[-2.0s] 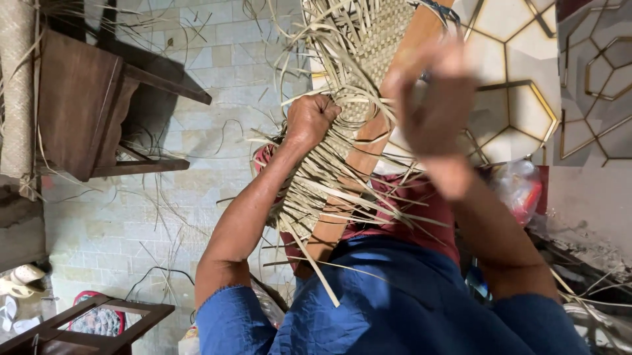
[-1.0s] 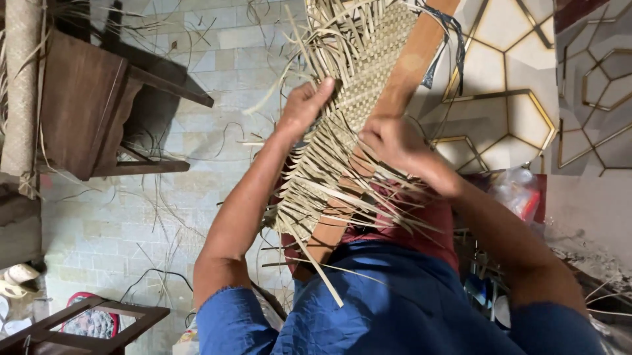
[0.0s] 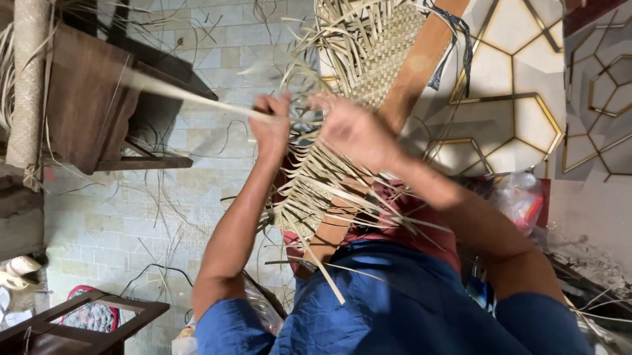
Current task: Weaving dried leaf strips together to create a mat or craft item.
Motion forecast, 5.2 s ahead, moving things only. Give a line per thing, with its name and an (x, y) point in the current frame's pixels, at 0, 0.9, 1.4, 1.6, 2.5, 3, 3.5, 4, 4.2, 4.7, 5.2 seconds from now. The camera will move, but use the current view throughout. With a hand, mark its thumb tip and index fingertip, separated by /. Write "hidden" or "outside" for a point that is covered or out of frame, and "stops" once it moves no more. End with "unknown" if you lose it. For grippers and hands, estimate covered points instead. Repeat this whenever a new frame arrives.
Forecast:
left hand: (292, 97)/(284, 113) (327, 120)/(325, 121) (312, 118)/(326, 121) (325, 116)/(325, 123) (319, 120)/(318, 127) (333, 112)/(327, 120) (334, 116)/(327, 120) (332, 112)/(331, 120) (336, 113)/(331, 121) (336, 113)/(326, 119) (336, 113)/(337, 115)
right hand: (323, 137)/(314, 125) (354, 105)/(349, 91) (330, 101)/(338, 110) (343, 132)/(340, 129) (334, 98)/(329, 98) (341, 109)/(351, 122) (341, 86)/(332, 80) (341, 121)/(352, 122) (349, 111)/(353, 118) (343, 92)/(340, 87) (343, 101)/(343, 96)

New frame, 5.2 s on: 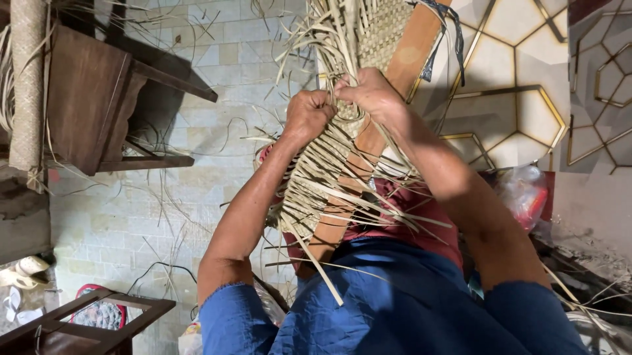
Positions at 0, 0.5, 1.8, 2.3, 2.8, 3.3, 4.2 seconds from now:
long wooden slat with black tie: (373, 136) (373, 136) (373, 136) (373, 136) (373, 136) (373, 136) (355, 170)
left hand: (333, 109)/(334, 112) (345, 106)/(333, 115) (327, 74)/(325, 98) (338, 111)/(319, 106) (337, 107)/(315, 95) (223, 72)/(222, 78) (303, 150)/(303, 150)
right hand: (340, 97)/(340, 92) (408, 65)/(460, 58) (377, 172)/(379, 179) (340, 101)/(325, 92) (338, 106)/(335, 94) (332, 105)/(322, 85) (374, 92)/(382, 64)

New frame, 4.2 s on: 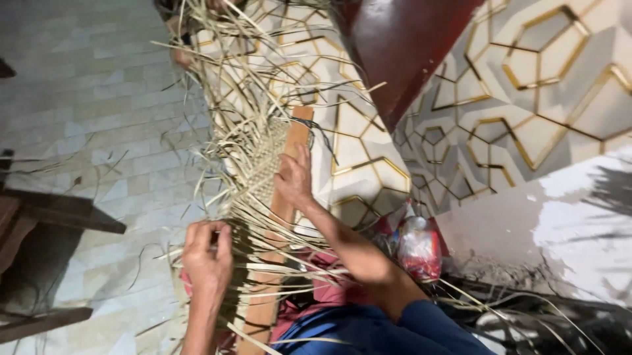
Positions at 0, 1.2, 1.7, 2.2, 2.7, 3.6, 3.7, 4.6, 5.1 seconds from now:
woven dried leaf mat: (253, 212) (275, 224) (273, 225) (253, 266) (247, 280) (251, 244) (259, 235) (264, 225) (264, 227)
long wooden slat with black tie: (276, 237) (302, 244) (300, 245) (279, 283) (276, 292) (275, 259) (287, 243) (295, 228) (292, 228)
left hand: (224, 227)/(225, 227) (229, 207)/(226, 205) (242, 219)/(238, 233) (197, 285)/(201, 279) (198, 288)/(199, 288) (193, 242)/(190, 237) (198, 221)/(197, 215) (248, 223)/(249, 226) (251, 225)/(252, 227)
right hand: (278, 176)/(278, 155) (304, 195)/(311, 177) (305, 196)/(310, 179) (278, 237)/(281, 220) (276, 248)/(279, 230) (278, 215)/(289, 203) (290, 208)/(297, 194) (294, 198)/(300, 184) (252, 209)/(252, 208)

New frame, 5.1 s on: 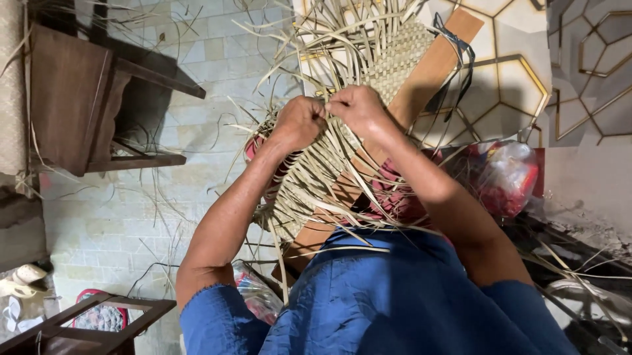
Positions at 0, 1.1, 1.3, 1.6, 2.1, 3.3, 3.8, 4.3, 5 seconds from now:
left hand: (323, 127)/(324, 130) (327, 126)/(326, 127) (327, 127)/(326, 128) (325, 129)/(323, 127) (323, 122)/(326, 127) (331, 124)/(326, 127) (338, 121)/(330, 126) stops
right hand: (329, 108)/(329, 107) (331, 137)/(333, 136) (335, 135)/(336, 137) (337, 102)/(329, 93) (331, 131)/(333, 131) (338, 103)/(338, 105) (336, 123)/(341, 117) (348, 114)/(344, 108) (346, 122)/(347, 120)

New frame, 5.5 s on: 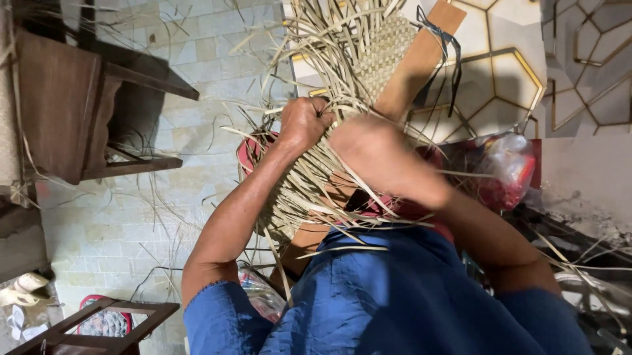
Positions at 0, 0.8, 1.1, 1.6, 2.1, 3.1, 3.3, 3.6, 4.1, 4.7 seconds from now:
left hand: (335, 122)/(326, 124) (341, 116)/(332, 122) (307, 20)/(316, 39) (323, 88)/(323, 107) (336, 125)/(319, 114) (320, 113)/(311, 115) (318, 117)/(312, 118) (315, 119)/(318, 122) (313, 120)/(316, 124) (321, 116)/(315, 120)
right hand: (348, 151)/(357, 122) (346, 161)/(342, 129) (368, 172)/(350, 150) (416, 154)/(438, 120) (344, 108)/(329, 98) (368, 96)/(367, 79) (367, 98)/(367, 81) (336, 105)/(332, 98) (325, 134)/(327, 135) (329, 116)/(326, 113)

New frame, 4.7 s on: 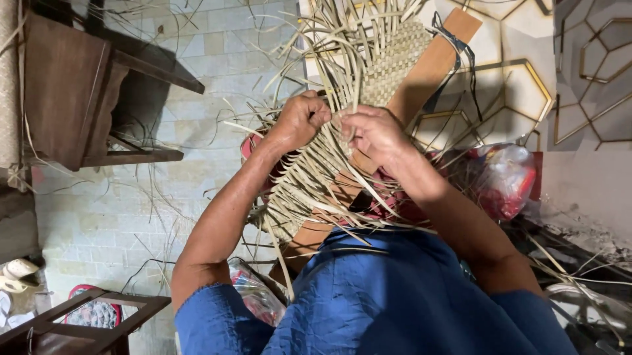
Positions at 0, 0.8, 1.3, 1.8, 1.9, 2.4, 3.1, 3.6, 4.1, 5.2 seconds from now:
left hand: (331, 117)/(325, 121) (331, 121)/(326, 127) (335, 118)/(324, 125) (335, 120)/(324, 123) (333, 121)/(323, 123) (335, 112)/(325, 123) (340, 119)/(329, 123) (339, 117)/(338, 121) (337, 116)/(335, 121) (342, 116)/(345, 105)
right hand: (341, 117)/(338, 114) (332, 105)/(333, 97) (344, 130)/(341, 125) (346, 109)/(339, 102) (345, 101)/(339, 96) (341, 131)/(341, 126) (357, 100)/(351, 94) (347, 98)/(340, 96) (352, 103)/(347, 100) (343, 104)/(342, 102)

